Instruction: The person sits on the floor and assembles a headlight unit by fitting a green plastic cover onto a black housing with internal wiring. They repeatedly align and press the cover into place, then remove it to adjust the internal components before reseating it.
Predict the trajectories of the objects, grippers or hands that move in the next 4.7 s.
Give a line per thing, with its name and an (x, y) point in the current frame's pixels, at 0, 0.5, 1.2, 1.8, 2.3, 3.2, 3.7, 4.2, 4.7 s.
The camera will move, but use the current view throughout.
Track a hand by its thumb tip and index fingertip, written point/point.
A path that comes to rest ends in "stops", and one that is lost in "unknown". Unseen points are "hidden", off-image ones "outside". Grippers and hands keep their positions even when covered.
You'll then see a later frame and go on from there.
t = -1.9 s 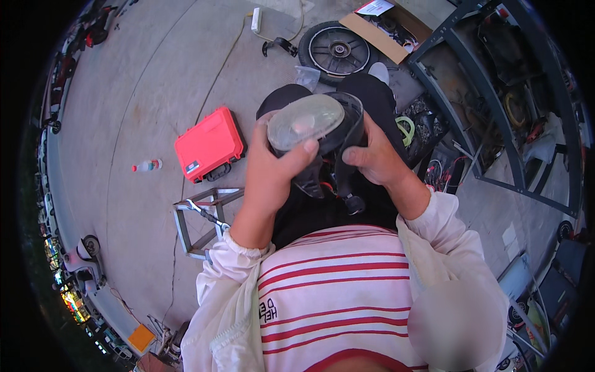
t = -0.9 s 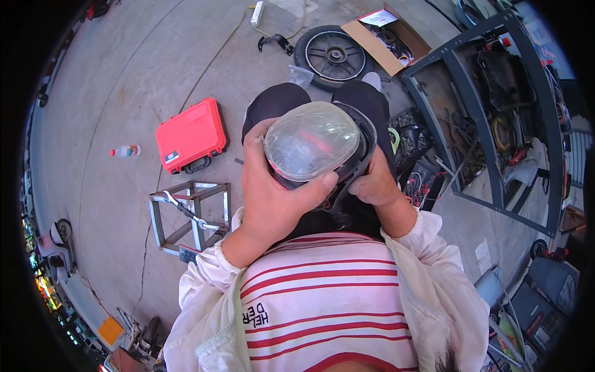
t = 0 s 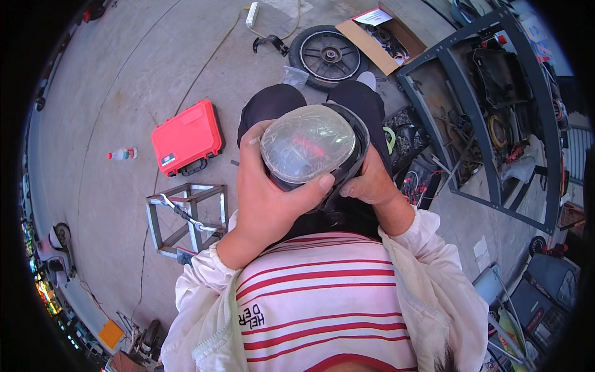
headlight with translucent greenish cover: (308, 145) (310, 151) (324, 145) (357, 159) (331, 157) (327, 172) (326, 175) stops
black headlight housing with wiring: (353, 156) (354, 159) (327, 144) (323, 165) (307, 166) (306, 177) (303, 177) stops
left hand: (329, 178)/(277, 124) (332, 189)/(278, 124) (340, 180)/(290, 120) (337, 208)/(317, 118) (328, 205)/(298, 126) (323, 219)/(302, 140) (319, 224)/(301, 141) (320, 222)/(301, 140) (321, 218)/(300, 139)
right hand: (342, 196)/(330, 112) (340, 208)/(330, 114) (355, 149)/(337, 118) (391, 146)/(348, 131) (343, 174)/(334, 121) (320, 191)/(319, 144) (321, 196)/(318, 148) (320, 195)/(319, 146) (317, 191)/(321, 146)

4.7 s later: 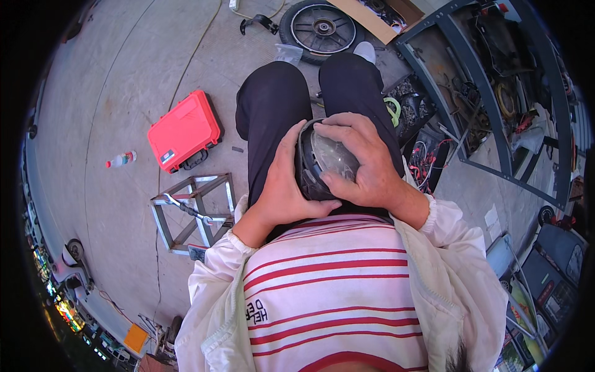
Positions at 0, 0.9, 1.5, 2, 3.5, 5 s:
headlight with translucent greenish cover: (333, 160) (272, 132) (314, 153) (319, 144) (326, 140) (334, 174)
black headlight housing with wiring: (310, 166) (307, 154) (306, 142) (288, 145) (302, 132) (310, 167)
left hand: (333, 202)/(301, 120) (261, 190)/(253, 115) (310, 208)/(268, 100) (317, 186)/(266, 107) (337, 191)/(283, 110) (295, 137)/(324, 132)
right hand: (326, 177)/(326, 126) (295, 194)/(322, 93) (322, 190)/(338, 96) (338, 186)/(340, 91) (314, 167)/(346, 103) (332, 207)/(341, 138)

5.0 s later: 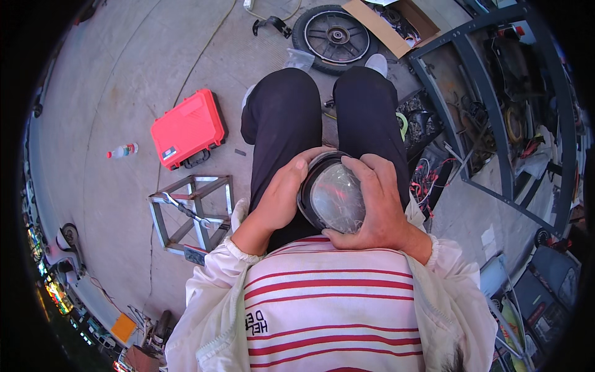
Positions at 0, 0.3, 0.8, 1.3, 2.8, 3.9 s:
black headlight housing with wiring: (314, 186) (315, 187) (314, 188) (314, 192) (306, 191) (298, 171)
left hand: (301, 156)/(331, 151) (300, 158)/(330, 152) (295, 160)/(325, 153) (297, 163)/(327, 157) (295, 170)/(316, 155) (270, 168)/(292, 142)
right hand: (333, 228)/(349, 161) (334, 229)/(350, 164) (338, 230)/(352, 163) (334, 233)/(347, 167) (326, 234)/(335, 170) (327, 232)/(341, 175)

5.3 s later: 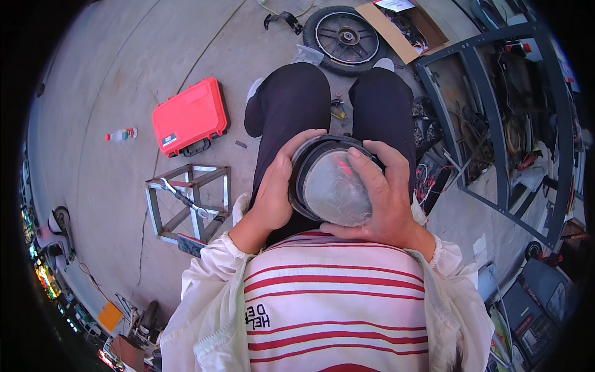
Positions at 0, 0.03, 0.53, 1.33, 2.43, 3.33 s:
headlight with translucent greenish cover: (338, 188) (338, 187) (333, 179) (322, 154) (308, 139) (305, 140)
black headlight housing with wiring: (309, 171) (308, 172) (306, 175) (315, 183) (334, 156) (344, 155)
left hand: (286, 151)/(321, 132) (286, 150)/(322, 132) (281, 138)/(328, 135) (288, 125)/(322, 128) (273, 128)/(299, 114) (268, 138)/(290, 111)
right hand: (330, 223)/(349, 155) (330, 223)/(350, 155) (325, 217)/(339, 145) (321, 179)/(323, 123) (343, 187)/(379, 107) (338, 193)/(363, 110)

